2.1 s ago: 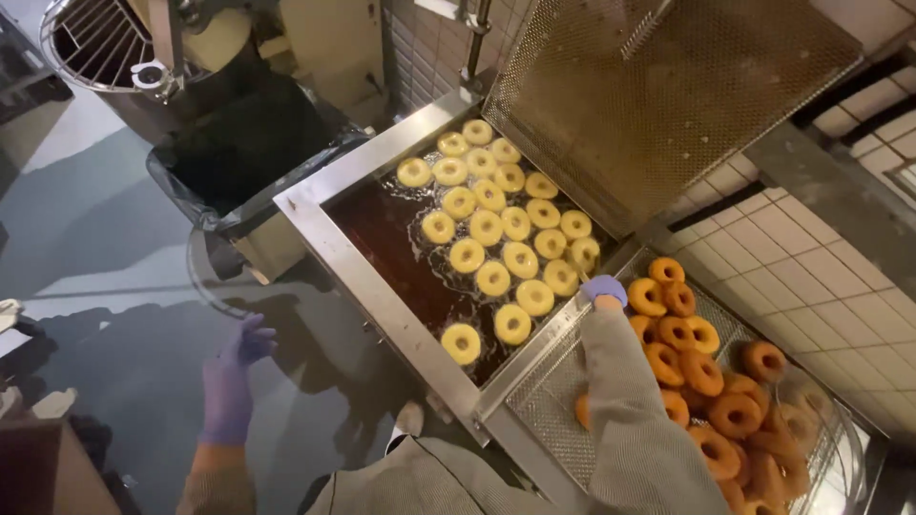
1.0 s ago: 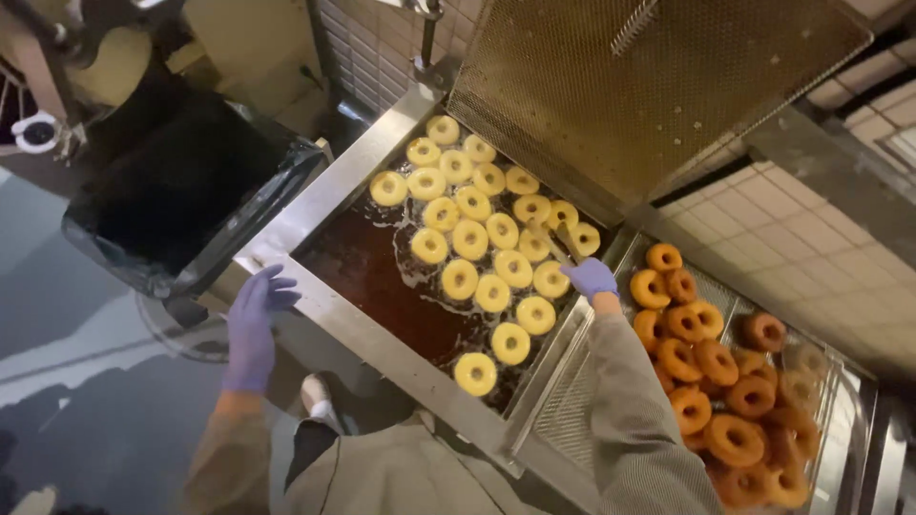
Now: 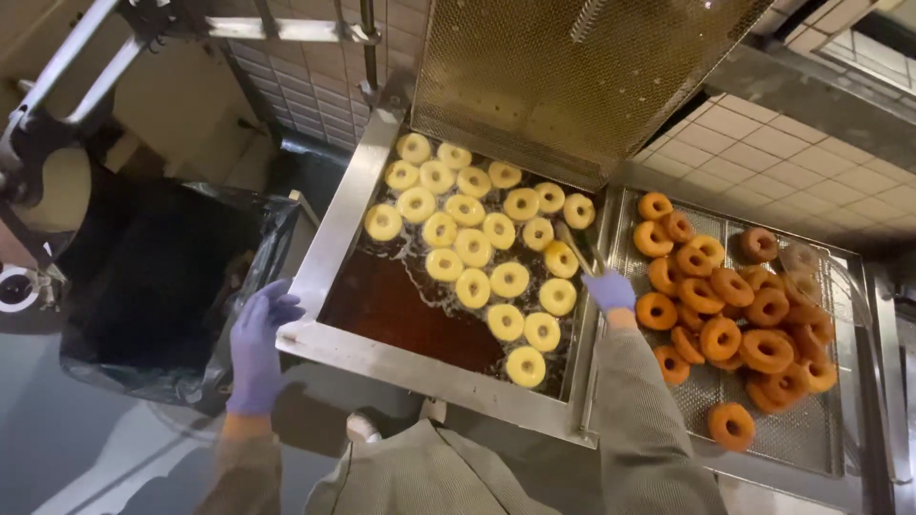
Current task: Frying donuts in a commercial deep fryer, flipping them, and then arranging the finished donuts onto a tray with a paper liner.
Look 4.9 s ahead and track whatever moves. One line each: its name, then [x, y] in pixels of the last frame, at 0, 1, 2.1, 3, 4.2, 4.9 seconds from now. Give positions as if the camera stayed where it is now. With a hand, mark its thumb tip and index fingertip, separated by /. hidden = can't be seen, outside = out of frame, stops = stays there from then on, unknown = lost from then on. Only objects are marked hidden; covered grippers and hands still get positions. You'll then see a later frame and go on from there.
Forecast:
metal tongs: [580, 249] [514, 200] [465, 180] [460, 178] [440, 186] [406, 271]
left hand: [264, 296]/[284, 283] [254, 311]/[273, 295] [213, 337]/[236, 320] [215, 331]/[239, 313] [188, 361]/[212, 340] [241, 312]/[268, 294]
right hand: [577, 273]/[597, 280] [526, 213]/[539, 208] [484, 178]/[489, 174] [472, 198]/[479, 198] [453, 197]/[474, 192] [418, 281]/[434, 260]

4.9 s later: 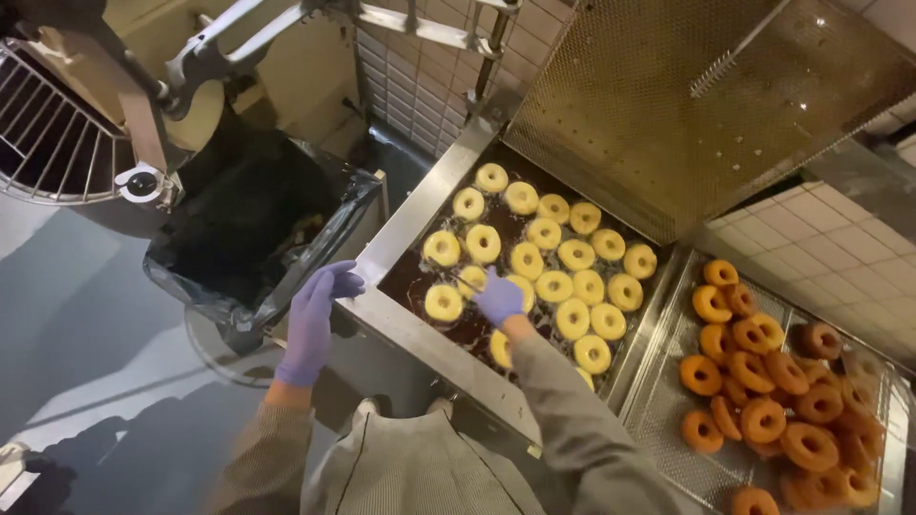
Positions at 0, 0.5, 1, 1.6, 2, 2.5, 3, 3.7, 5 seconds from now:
metal tongs: [464, 279] [489, 325] [525, 332] [550, 319] [558, 300] [548, 300] [574, 347] [569, 388] [507, 352]
pale dough donut: [517, 293] [517, 293] [517, 293] [502, 299] [494, 282] stops
pale dough donut: hidden [554, 291] [554, 291] [554, 291] [559, 289] [550, 259] [579, 278] stops
pale dough donut: hidden [574, 322] [574, 322] [574, 322] [574, 322] [574, 322] [558, 320] [541, 305] [541, 305]
pale dough donut: hidden hidden [521, 347] [521, 347] [521, 347] [521, 347] [521, 347] [521, 347] [498, 319]
left hand: [326, 275]/[351, 265] [318, 275]/[344, 269] [341, 272]/[368, 268] [335, 267]/[360, 261] [333, 263]/[358, 259] [324, 264]/[346, 257] [349, 251]/[371, 248] [361, 241]/[383, 238] [363, 245]/[388, 244]
right hand: [473, 293]/[493, 277] [493, 351]/[517, 335] [521, 362]/[549, 349] [545, 344]/[571, 339] [551, 322]/[572, 323] [539, 327]/[557, 326] [567, 372]/[584, 374] [563, 408]/[585, 416] [511, 389]/[531, 376]

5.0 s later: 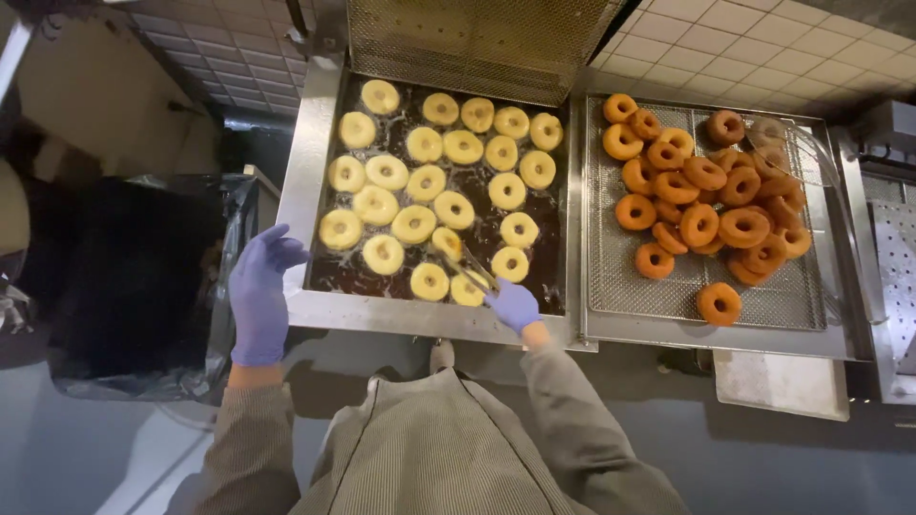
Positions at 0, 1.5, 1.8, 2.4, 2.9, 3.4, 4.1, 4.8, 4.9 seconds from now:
metal tongs: [469, 269] [512, 263] [479, 243] [602, 247] [789, 327] [865, 294] stops
perforated fryer lid with mesh screen: [472, 43] [472, 43] [472, 43] [472, 43] outside [475, 114] [476, 197] [551, 170] [551, 170]
pale dough donut: [447, 245] [457, 217] [457, 217] [457, 217] [457, 217] hidden hidden hidden hidden
pale dough donut: [468, 289] [464, 264] [478, 253] [486, 235] [486, 235] [486, 235] hidden hidden hidden
left hand: [260, 244]/[286, 231] [277, 244]/[298, 232] [334, 184]/[355, 178] outside outside [405, 249]/[388, 265] [459, 343]/[442, 347] [601, 358]/[598, 355] [630, 357]/[628, 352]
right hand: [488, 297]/[500, 277] [522, 294]/[531, 280] [490, 269]/[503, 254] [580, 289]/[612, 280] [736, 353]/[763, 369] [754, 327]/[793, 335] [667, 360]/[668, 351] [796, 450]/[791, 441] [805, 434]/[800, 425]

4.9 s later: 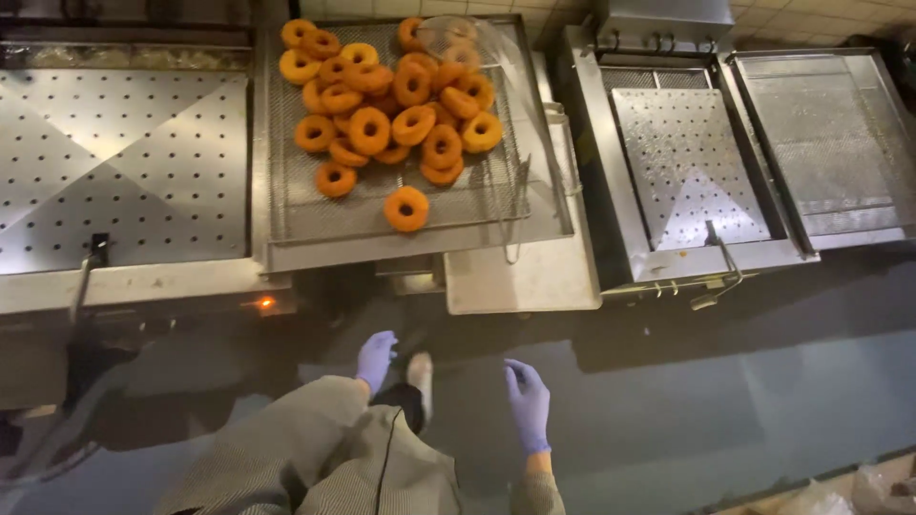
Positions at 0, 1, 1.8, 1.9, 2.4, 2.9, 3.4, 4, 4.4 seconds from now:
white paper liner sheet: hidden hidden hidden hidden hidden outside outside [445, 304] [438, 247]
left hand: [386, 337]/[389, 332] outside outside outside outside outside [525, 494]/[517, 498] [339, 270]/[337, 279] [365, 285]/[363, 300]
right hand: [512, 369]/[512, 361] [464, 372]/[463, 366] outside outside outside outside [529, 400]/[522, 400] [467, 201]/[469, 201] [449, 155]/[452, 158]

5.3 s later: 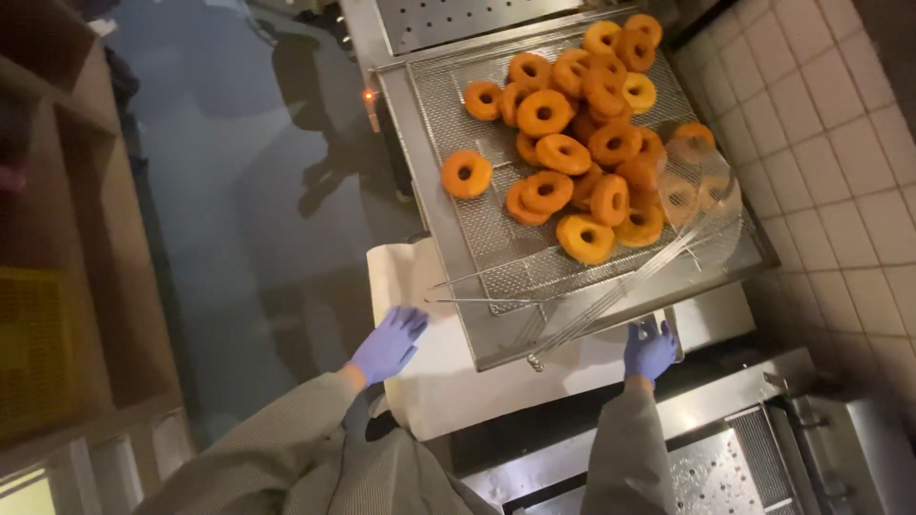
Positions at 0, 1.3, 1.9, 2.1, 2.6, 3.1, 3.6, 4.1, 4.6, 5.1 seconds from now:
metal tongs: [490, 293] [490, 293] [490, 293] [490, 293] [490, 293] [498, 271] [539, 314] [476, 236] [414, 187] [479, 137]
white paper liner sheet: [479, 365] [258, 253] [301, 190] [292, 190] [287, 198] [301, 210] stops
white rectangular tray: [494, 365] [258, 259] [299, 194] [306, 202] [300, 211] [297, 212] [296, 207] [294, 207] [297, 207] [301, 210]
golden brown fried donut: [465, 173] [465, 173] [465, 173] [465, 173] [465, 173] [465, 173] [465, 173] [465, 173] [398, 122] [383, 76]
golden brown fried donut: [484, 100] [484, 100] [484, 100] [484, 100] [484, 100] [484, 100] [484, 100] [484, 100] [484, 100] [473, 81]
left hand: [418, 352]/[424, 326] [125, 276]/[134, 282] [182, 203]/[197, 218] [172, 192]/[189, 213] [165, 190]/[174, 204] [157, 184]/[171, 206] [157, 179]/[166, 206] [155, 176]/[167, 194] [153, 167]/[159, 185] [158, 171]/[160, 194]
right hand: [631, 325]/[643, 322] [420, 285]/[429, 285] [396, 214]/[407, 197] [377, 225]/[393, 205] [373, 239]/[399, 217] [446, 257]/[485, 276] [497, 327]/[528, 346] [481, 275]/[466, 277] [431, 225]/[418, 228] [482, 164]/[472, 173]

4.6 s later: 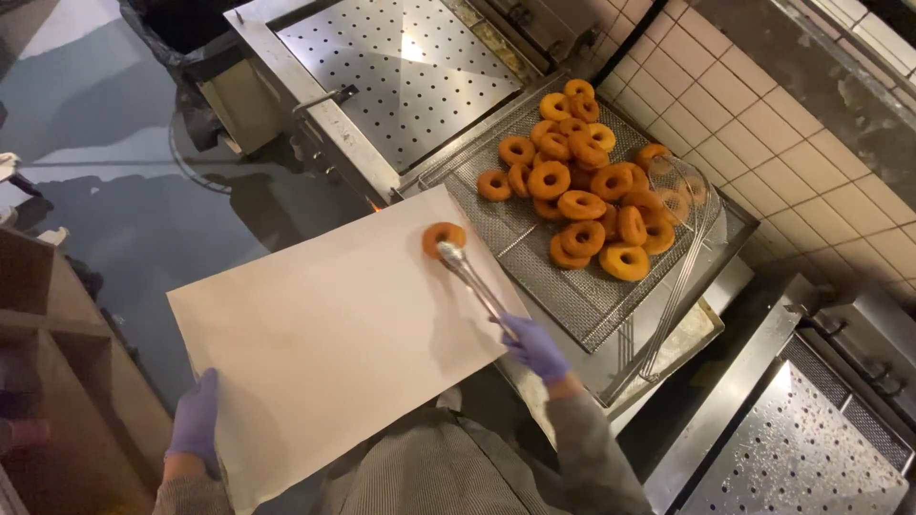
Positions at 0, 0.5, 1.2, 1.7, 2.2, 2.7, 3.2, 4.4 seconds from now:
metal tongs: [477, 288] [499, 222] [517, 309] [602, 296] [584, 316] [560, 340] [475, 325] [469, 311]
golden brown fried donut: [444, 240] [433, 211] stops
golden brown fried donut: [494, 185] [487, 183] [460, 238] stops
golden brown fried donut: [582, 237] [582, 237] [582, 237] [571, 248] [477, 266] stops
golden brown fried donut: [568, 253] [568, 253] [568, 253] [568, 253] [568, 253] [511, 280] [503, 300] [503, 300]
light yellow fried donut: [624, 260] [624, 260] [624, 260] [624, 260] [624, 260] [624, 260] [624, 260] [439, 262]
left hand: [213, 370]/[214, 384] [212, 371]/[212, 392] [208, 380]/[207, 395] [213, 376]/[217, 392] [218, 381]/[218, 392] [218, 383]/[222, 394] [219, 378]/[222, 387] [231, 376]/[235, 389]
right hand: [510, 314]/[494, 319] [510, 242]/[505, 253] [536, 339]/[523, 345] [611, 335]/[604, 342] [589, 366]/[576, 362] [601, 364]/[595, 383] [514, 366]/[518, 358] [504, 361]/[495, 344]

